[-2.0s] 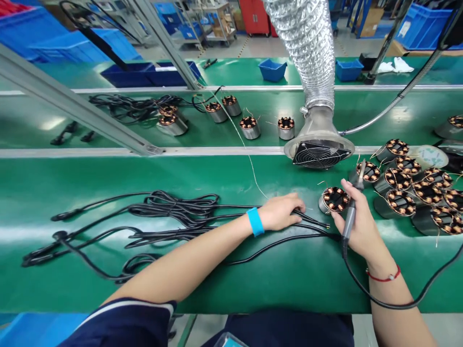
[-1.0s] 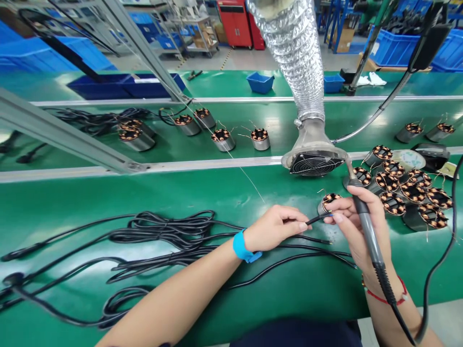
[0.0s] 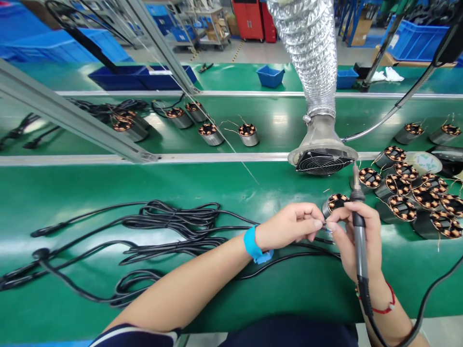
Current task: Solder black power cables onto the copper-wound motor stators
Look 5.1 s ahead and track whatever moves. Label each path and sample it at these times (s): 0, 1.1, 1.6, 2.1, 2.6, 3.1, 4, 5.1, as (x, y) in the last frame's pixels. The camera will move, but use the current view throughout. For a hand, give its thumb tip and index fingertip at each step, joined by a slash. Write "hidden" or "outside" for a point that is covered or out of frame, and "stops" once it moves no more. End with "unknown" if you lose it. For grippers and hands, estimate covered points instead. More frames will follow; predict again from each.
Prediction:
soldering iron: (359, 231) (375, 230) (370, 230) (367, 231) (368, 228) (367, 225) (346, 213) (378, 242)
bundled black power cable: (174, 216) (187, 207) (193, 205) (194, 205) (195, 205) (197, 206) (176, 215) (195, 217)
thin solder wire: (231, 147) (231, 147) (231, 147) (231, 147) (231, 147) (231, 147) (231, 147) (246, 158)
left hand: (330, 223)/(320, 228) (312, 201)/(309, 206) (313, 198)/(309, 204) (313, 198)/(309, 204) (314, 198)/(310, 204) (314, 198)/(310, 204) (312, 197)/(309, 203) (317, 209)/(315, 213)
right hand: (331, 224)/(344, 207) (364, 228)/(354, 217) (358, 227)/(348, 219) (355, 228)/(345, 220) (360, 226)/(350, 218) (351, 223)/(351, 209) (324, 208)/(336, 191) (373, 238)/(367, 235)

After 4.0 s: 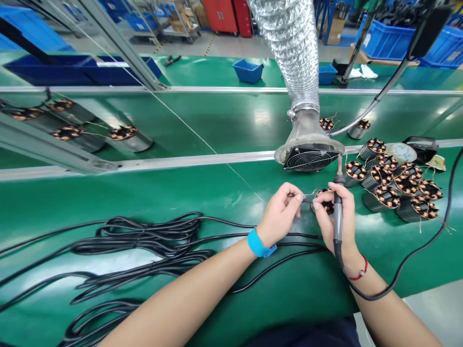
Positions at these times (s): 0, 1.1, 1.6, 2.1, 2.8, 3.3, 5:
soldering iron: (339, 207) (373, 232) (370, 231) (359, 225) (346, 218) (343, 216) (378, 254)
bundled black power cable: (145, 232) (170, 232) (172, 231) (177, 230) (173, 231) (162, 233) (173, 237)
thin solder wire: (216, 152) (229, 159) (228, 160) (228, 162) (226, 160) (237, 155) (234, 166)
left hand: (304, 195)/(301, 200) (309, 206)/(308, 210) (310, 206)/(308, 209) (310, 205)/(307, 209) (310, 205)/(308, 207) (314, 208)/(317, 212) (310, 212)/(314, 217)
right hand: (316, 205)/(328, 186) (367, 229)/(361, 226) (364, 228)/(357, 226) unknown

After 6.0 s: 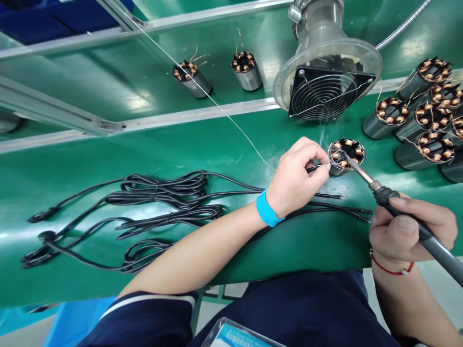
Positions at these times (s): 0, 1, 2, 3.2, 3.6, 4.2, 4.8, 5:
soldering iron: (402, 214) (380, 170) (375, 173) hidden (370, 187) (401, 166) (373, 172) (369, 196)
copper-wound motor stator: (346, 156) (342, 155) (340, 177) hidden (250, 118) (255, 118) stops
copper-wound motor stator: (386, 118) (386, 118) (386, 118) (386, 118) (386, 118) (386, 118) (355, 159) (340, 183)
bundled black power cable: (161, 187) (155, 186) (156, 188) (182, 186) (149, 190) (155, 187) stops
thin solder wire: (224, 113) (183, 95) (183, 95) (183, 95) outside (175, 55) (105, 86) (95, 70)
left hand: (321, 166)/(325, 173) (327, 162)/(322, 169) (331, 177)/(317, 178) (287, 110)/(292, 127) (268, 112)/(272, 117) (310, 181)/(310, 186) (300, 150)/(302, 155) (318, 155)/(309, 170)
right hand: (391, 218)/(381, 197) (361, 155)/(363, 133) (346, 178)/(359, 153) unknown

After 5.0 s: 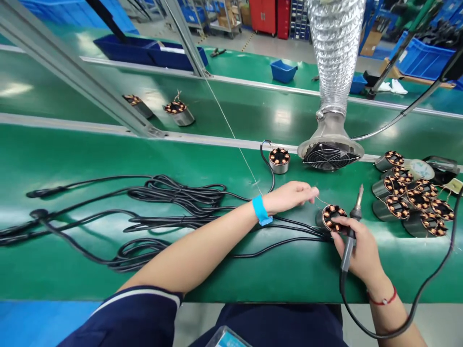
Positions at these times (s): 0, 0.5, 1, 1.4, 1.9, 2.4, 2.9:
soldering iron: (352, 233) (344, 220) (345, 217) (340, 217) (346, 212) (374, 220) (375, 216)
copper-wound motor stator: (332, 219) (331, 218) (328, 217) (326, 218) (332, 212) (335, 206) (335, 206)
bundled black power cable: (175, 222) (175, 222) (175, 222) (175, 222) (175, 222) (177, 223) (184, 221)
thin solder wire: (233, 135) (249, 133) stops
left hand: (321, 195)/(311, 204) (323, 207)/(311, 220) (311, 190)/(311, 195) (327, 196)/(320, 206) (325, 218)/(320, 229) (316, 230)/(311, 230) (326, 214)/(315, 217)
right hand: (333, 233)/(336, 221) (328, 230)/(331, 206) (324, 229)/(332, 204) (321, 228)/(326, 205) (325, 222)/(334, 198) (351, 217)/(363, 197) (347, 208)/(362, 190)

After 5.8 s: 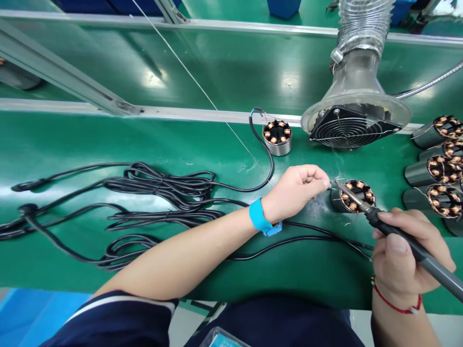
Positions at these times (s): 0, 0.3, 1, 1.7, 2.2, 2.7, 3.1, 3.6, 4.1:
soldering iron: hidden (403, 220) (382, 213) (382, 213) (374, 209) (437, 243) (403, 273) (395, 269) (389, 237)
bundled black power cable: (166, 217) (167, 218) (154, 224) (129, 238) (150, 230) (154, 230) (157, 228) (164, 225) (164, 226)
left hand: (329, 184)/(326, 189) (330, 184)/(326, 189) (332, 186)/(328, 193) (336, 198)/(334, 206) (324, 196)/(324, 204) (326, 196)/(326, 202) stops

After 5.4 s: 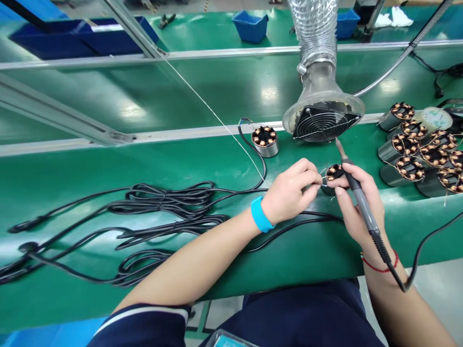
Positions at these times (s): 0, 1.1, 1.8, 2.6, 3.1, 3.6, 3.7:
soldering iron: (359, 195) (388, 230) (382, 233) (387, 206) (349, 179) (357, 185) (356, 185)
bundled black power cable: (170, 228) (193, 223) (199, 222) (191, 223) (175, 226) (185, 224) (186, 224)
left hand: (316, 182)/(322, 189) (316, 190)/(320, 194) (317, 190)/(319, 194) (318, 189)/(320, 193) (323, 189)/(313, 192) (331, 184)/(321, 185) (329, 182)/(321, 184)
right hand: (338, 191)/(343, 167) (371, 228)/(372, 221) (368, 228)/(367, 222) (355, 193)/(355, 169) (334, 190)/(333, 162) (332, 193)/(342, 166) (332, 193)/(342, 166)

